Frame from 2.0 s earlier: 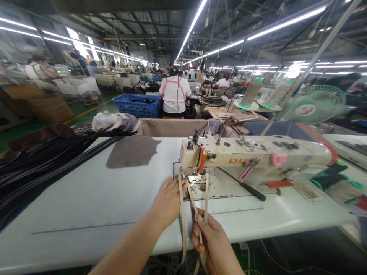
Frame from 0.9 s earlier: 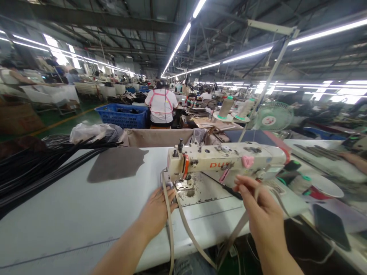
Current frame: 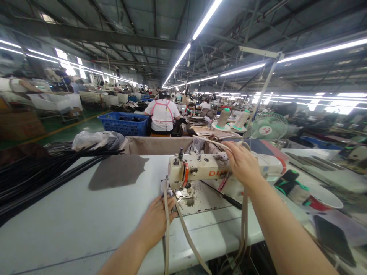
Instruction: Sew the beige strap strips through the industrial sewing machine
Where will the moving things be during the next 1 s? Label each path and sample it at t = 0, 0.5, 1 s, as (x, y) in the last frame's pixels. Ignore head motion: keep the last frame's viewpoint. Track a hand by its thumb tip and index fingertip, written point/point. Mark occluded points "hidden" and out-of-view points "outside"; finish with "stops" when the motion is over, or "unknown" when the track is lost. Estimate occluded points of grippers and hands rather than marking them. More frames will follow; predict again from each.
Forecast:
beige strap strip: (245, 191) (227, 214) (210, 237)

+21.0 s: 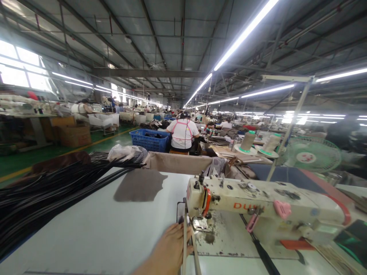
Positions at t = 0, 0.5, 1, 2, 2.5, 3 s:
left hand: (191, 246)/(196, 230) (191, 246)/(195, 231) (191, 247)/(193, 232) (188, 250)/(191, 234) stops

